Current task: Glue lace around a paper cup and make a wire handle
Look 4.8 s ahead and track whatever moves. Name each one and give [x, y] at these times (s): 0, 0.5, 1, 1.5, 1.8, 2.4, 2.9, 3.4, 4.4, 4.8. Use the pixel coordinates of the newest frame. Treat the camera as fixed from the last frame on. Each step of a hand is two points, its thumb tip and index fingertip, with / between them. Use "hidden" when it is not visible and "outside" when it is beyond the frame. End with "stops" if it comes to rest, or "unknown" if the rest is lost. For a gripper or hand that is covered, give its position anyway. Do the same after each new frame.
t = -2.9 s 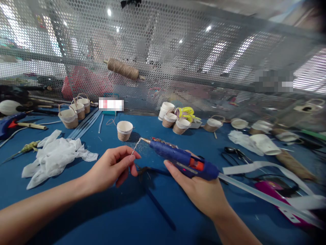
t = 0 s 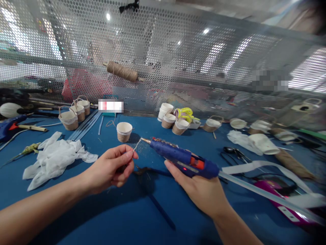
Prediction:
blue hot glue gun: [183, 158] [185, 155] [184, 156] [183, 156] [185, 154] [186, 153] [187, 154] [189, 155] [187, 140] [173, 136]
right hand: [170, 164]/[166, 164] [170, 163]/[163, 165] [168, 160]/[172, 175] [167, 162]/[167, 168] [169, 159]/[177, 178] [168, 158]/[177, 176] [170, 160]/[177, 175] [171, 160]/[180, 178] [176, 146]/[173, 150] [165, 139]/[167, 142]

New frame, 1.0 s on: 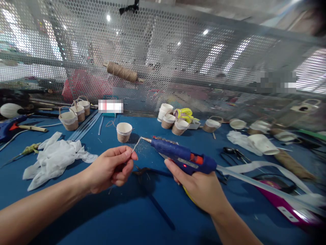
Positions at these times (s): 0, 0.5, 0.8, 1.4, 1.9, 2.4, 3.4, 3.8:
blue hot glue gun: [183, 156] [183, 156] [184, 154] [185, 153] [187, 154] [188, 155] [186, 141] [173, 136]
right hand: [168, 160]/[172, 175] [167, 162]/[166, 168] [168, 159]/[176, 178] [168, 158]/[176, 176] [169, 160]/[176, 175] [171, 160]/[179, 178] [175, 147]/[172, 150] [165, 139]/[167, 143]

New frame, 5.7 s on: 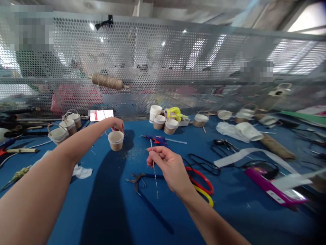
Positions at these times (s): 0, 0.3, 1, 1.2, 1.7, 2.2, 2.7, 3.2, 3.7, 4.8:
thin twisted silver wire: [154, 168] [154, 167] [153, 153] [151, 154] [140, 165] [138, 172] [138, 174] stops
jute twine strand: [108, 132] [105, 128] [87, 109] [92, 152] [107, 136] [102, 140] stops
right hand: [150, 150]/[148, 153] [148, 151]/[149, 157] [151, 150]/[148, 154] [149, 152]/[147, 156] [140, 167]/[136, 168] [137, 173]/[137, 175] [137, 175]/[137, 176] [137, 176]/[137, 172] [138, 176]/[133, 166] [139, 176]/[133, 167]

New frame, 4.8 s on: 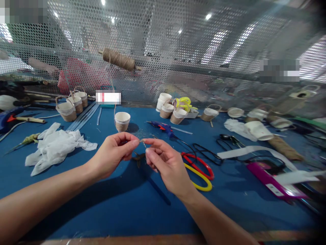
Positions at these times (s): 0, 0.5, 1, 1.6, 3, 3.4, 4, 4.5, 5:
thin twisted silver wire: [147, 150] [147, 160] [144, 164] [138, 180] [127, 173] [131, 172] [126, 173] [126, 170] [126, 170]
left hand: [142, 140]/[138, 144] [147, 145]/[138, 148] [145, 144]/[135, 147] [150, 153]/[138, 154] [141, 155]/[136, 159] [145, 152]/[140, 156] [147, 156]/[141, 163] [144, 153]/[140, 161] [144, 154]/[142, 162]
right hand: [148, 150]/[142, 142] [145, 152]/[140, 143] [143, 152]/[139, 143] [146, 147]/[144, 148] [143, 149]/[143, 155] [147, 147]/[147, 152] stops

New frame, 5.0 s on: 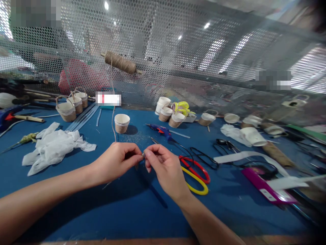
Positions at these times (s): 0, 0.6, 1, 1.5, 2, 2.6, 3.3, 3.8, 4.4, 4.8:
thin twisted silver wire: [124, 172] [124, 172] [123, 174] [122, 175] [133, 165] [120, 173] [132, 166] [123, 180] stops
left hand: [143, 156]/[140, 164] [143, 155]/[139, 163] [144, 157]/[139, 164] [144, 159]/[139, 166] [140, 155]/[139, 162] [143, 157]/[138, 166] [138, 156]/[138, 163] [149, 162]/[141, 169] [147, 157]/[141, 165] [148, 158]/[143, 166]
right hand: [145, 149]/[145, 155] [147, 149]/[144, 152] [152, 145]/[145, 154] [145, 151]/[146, 157] [143, 151]/[146, 156] [145, 151]/[144, 154] [144, 151]/[147, 161] [146, 151]/[147, 158] [150, 147]/[147, 155] [146, 151]/[145, 157]

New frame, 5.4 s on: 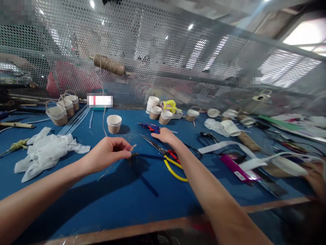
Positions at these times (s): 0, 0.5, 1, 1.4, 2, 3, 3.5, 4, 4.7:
blue hot glue gun: [153, 128] [156, 121] [168, 140] [164, 145] [167, 146] [165, 149] [165, 147] [168, 148] [168, 145]
thin twisted silver wire: [117, 162] [112, 161] [111, 156] [113, 152] [112, 152] [113, 153] [112, 153] [110, 156] [110, 156]
left hand: [132, 155]/[131, 154] [130, 147]/[127, 152] [127, 140]/[126, 146] stops
right hand: [152, 130]/[155, 132] [155, 131]/[156, 129] [155, 149]/[155, 150] [153, 149]/[157, 148] [156, 150]/[156, 148] [153, 151]/[157, 152] [154, 150]/[157, 150] stops

